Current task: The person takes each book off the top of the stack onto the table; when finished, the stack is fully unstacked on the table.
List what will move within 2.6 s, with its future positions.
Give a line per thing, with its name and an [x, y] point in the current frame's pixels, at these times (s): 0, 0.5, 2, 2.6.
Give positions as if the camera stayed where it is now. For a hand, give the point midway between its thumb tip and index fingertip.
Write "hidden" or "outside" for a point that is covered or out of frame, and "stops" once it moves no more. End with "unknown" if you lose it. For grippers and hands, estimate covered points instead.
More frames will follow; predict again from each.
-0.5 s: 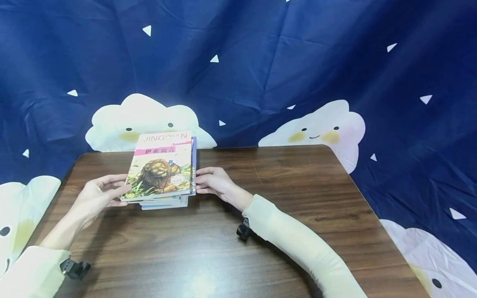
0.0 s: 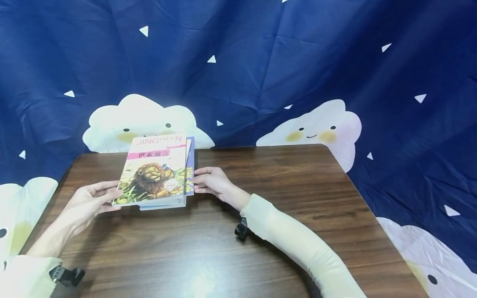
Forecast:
white and pink book with lion cover: [154, 168] [139, 173] [99, 183] [101, 186]
left hand: [128, 187] [106, 192] [76, 197] [96, 177]

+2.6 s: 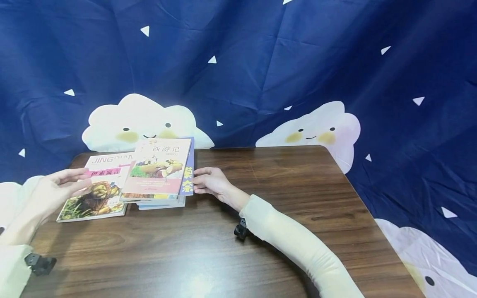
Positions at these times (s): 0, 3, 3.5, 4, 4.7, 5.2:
pale pink Journey to the West book: [157, 167] hidden hidden [78, 259] stops

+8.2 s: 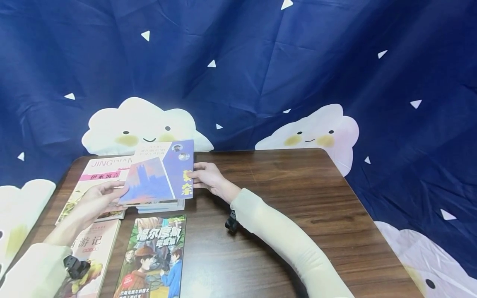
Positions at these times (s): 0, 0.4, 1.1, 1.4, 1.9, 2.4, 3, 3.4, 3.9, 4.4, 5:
purple Monet book: [159, 171] [174, 169] [214, 170] [220, 178] stops
dark red book with teal oval: hidden [153, 170] [153, 170] [153, 170] [153, 170] [153, 170] [158, 170] [159, 170] [168, 172] [192, 179] [226, 226]
right hand: [193, 171] [208, 165] [247, 168] [248, 174] [251, 172] [209, 172] [189, 170] [190, 171] [198, 172] [220, 174] [252, 213]

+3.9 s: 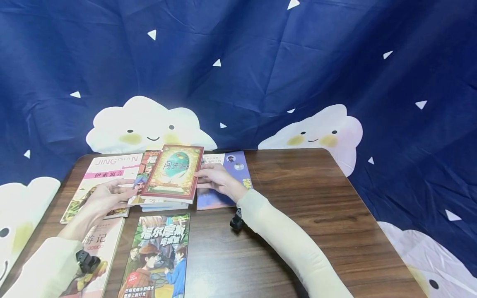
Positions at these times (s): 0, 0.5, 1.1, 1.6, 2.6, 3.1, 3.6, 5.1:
dark red book with teal oval: [174, 171] [198, 178] [233, 225] [228, 252] stops
red Sherlock Holmes book: [148, 172] [148, 172] [148, 172] [148, 172] [148, 172] [148, 172] [165, 176] [229, 168]
right hand: [202, 171] [224, 173] [257, 213] [255, 243] [233, 189] [205, 176] [193, 171] [252, 162]

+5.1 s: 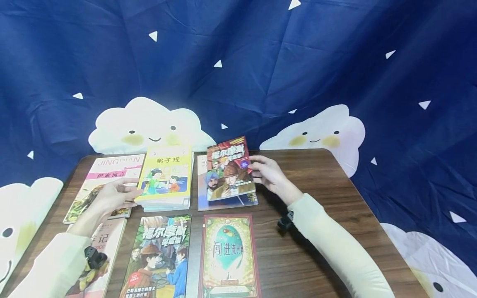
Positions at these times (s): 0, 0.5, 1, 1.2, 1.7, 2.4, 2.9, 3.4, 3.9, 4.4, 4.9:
red Sherlock Holmes book: [230, 169] [272, 168] [276, 174] stops
yellow Di Zi Gui book: [165, 172] [165, 172] [165, 172] [165, 172] [165, 172] [170, 170] [172, 171] [197, 172] [242, 177] [286, 209] hidden
right hand: [253, 163] [293, 163] [297, 168] [295, 167] [248, 168] [199, 176] [199, 171] [220, 165] [265, 172] [311, 207] unknown

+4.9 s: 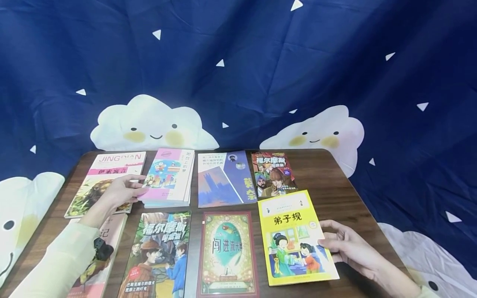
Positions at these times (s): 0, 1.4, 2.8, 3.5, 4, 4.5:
pink and white illustrated book: [168, 175] [168, 175] [179, 172] [262, 164] [313, 168] [320, 171]

